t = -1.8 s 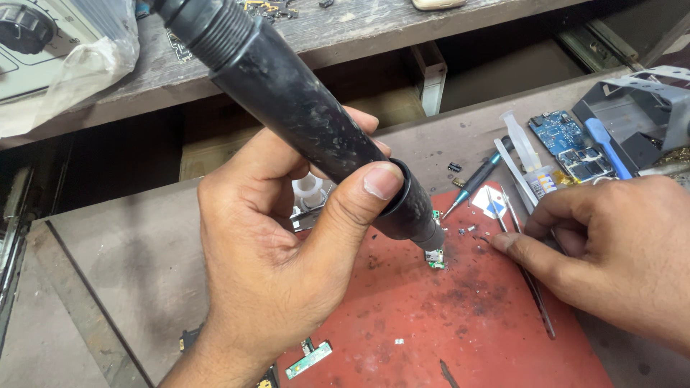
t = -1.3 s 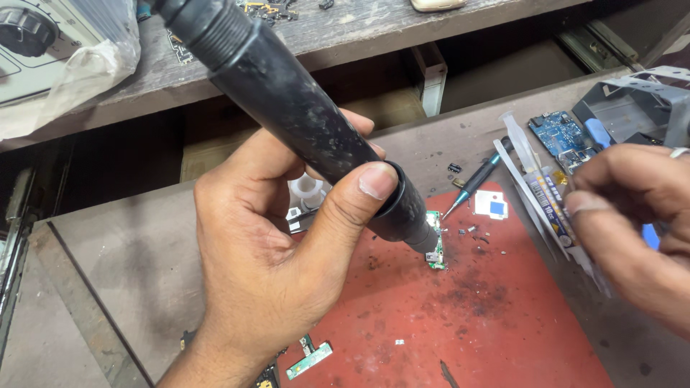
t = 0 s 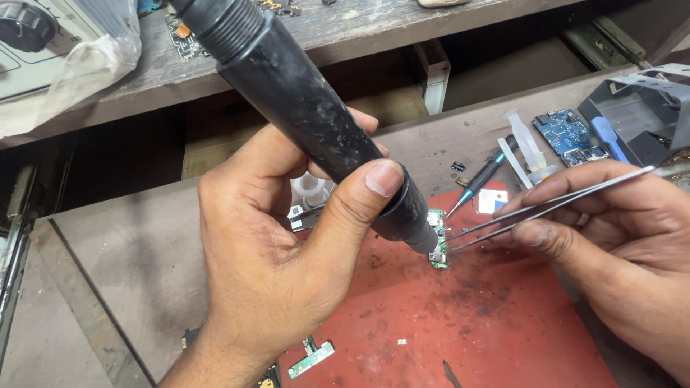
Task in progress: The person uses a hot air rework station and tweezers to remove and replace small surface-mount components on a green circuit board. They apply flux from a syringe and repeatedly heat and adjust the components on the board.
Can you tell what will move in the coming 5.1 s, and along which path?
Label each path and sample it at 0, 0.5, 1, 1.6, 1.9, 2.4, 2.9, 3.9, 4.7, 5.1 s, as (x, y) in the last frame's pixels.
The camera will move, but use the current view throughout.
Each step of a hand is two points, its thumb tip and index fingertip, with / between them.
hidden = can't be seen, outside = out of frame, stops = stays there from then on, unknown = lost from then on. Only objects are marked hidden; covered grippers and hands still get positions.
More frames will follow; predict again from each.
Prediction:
black hot air gun handpiece: (318, 121) (317, 118) (319, 119) (317, 122) (316, 122) (314, 122) (316, 123) (338, 134) (342, 137) (343, 139)
metal tweezers: (552, 206) (537, 220) (536, 222) (531, 226) (533, 230) (531, 242) (536, 238) (531, 226) (525, 224) (523, 223)
left hand: (391, 167)/(372, 131) (389, 168)/(373, 135) (392, 169)/(375, 132) (390, 169)/(373, 132) (388, 168)/(371, 131) (386, 169)/(369, 132) (389, 166)/(372, 130) (407, 189)/(386, 147) (410, 196)/(388, 153) (413, 196)/(390, 152)
right hand: (531, 225)/(527, 200) (519, 237)/(513, 214) (516, 239)/(512, 217) (514, 244)/(507, 221) (515, 247)/(510, 223) (513, 253)/(507, 234) (516, 251)/(514, 231) (515, 247)/(509, 226) stops

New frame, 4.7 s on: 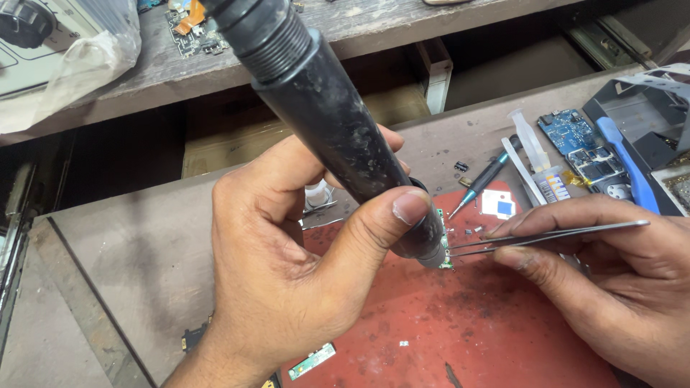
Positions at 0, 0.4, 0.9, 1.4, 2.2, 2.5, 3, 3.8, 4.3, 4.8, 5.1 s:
black hot air gun handpiece: (345, 139) (345, 140) (346, 141) (335, 134) (339, 138) (338, 137) (320, 125) (336, 123) (331, 123) (351, 146) (359, 153)
left hand: (415, 199)/(391, 155) (417, 199)/(394, 154) (419, 200)/(396, 155) (414, 193)/(391, 147) (414, 197)/(392, 153) (412, 198)/(390, 154) (397, 178)/(377, 140) (413, 176)/(392, 138) (412, 172)/(391, 140) (427, 210)/(401, 162) (436, 215)/(405, 171)

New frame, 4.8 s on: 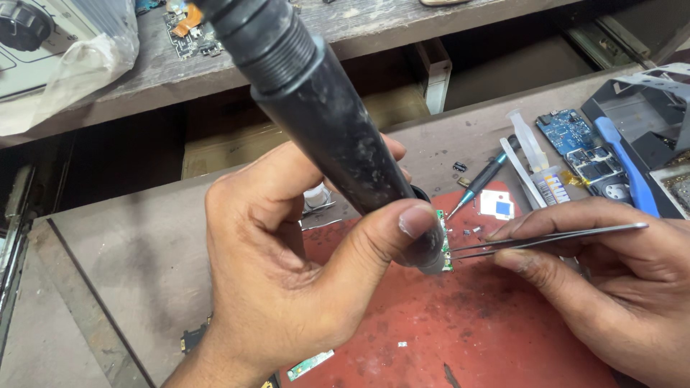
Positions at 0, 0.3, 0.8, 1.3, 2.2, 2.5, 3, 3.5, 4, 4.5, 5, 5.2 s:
black hot air gun handpiece: (346, 147) (354, 154) (353, 151) (351, 153) (356, 158) (357, 157) (345, 145) (324, 135) (333, 139) (333, 141) (350, 154) (351, 154)
left hand: (423, 210)/(396, 163) (431, 215)/(401, 171) (424, 214)/(398, 171) (431, 215)/(400, 172) (435, 218)/(403, 174) (436, 220)/(404, 175) (422, 214)/(394, 173) (409, 203)/(382, 170) (417, 208)/(389, 173) (415, 207)/(388, 173) (429, 221)/(396, 184) (431, 223)/(398, 186)

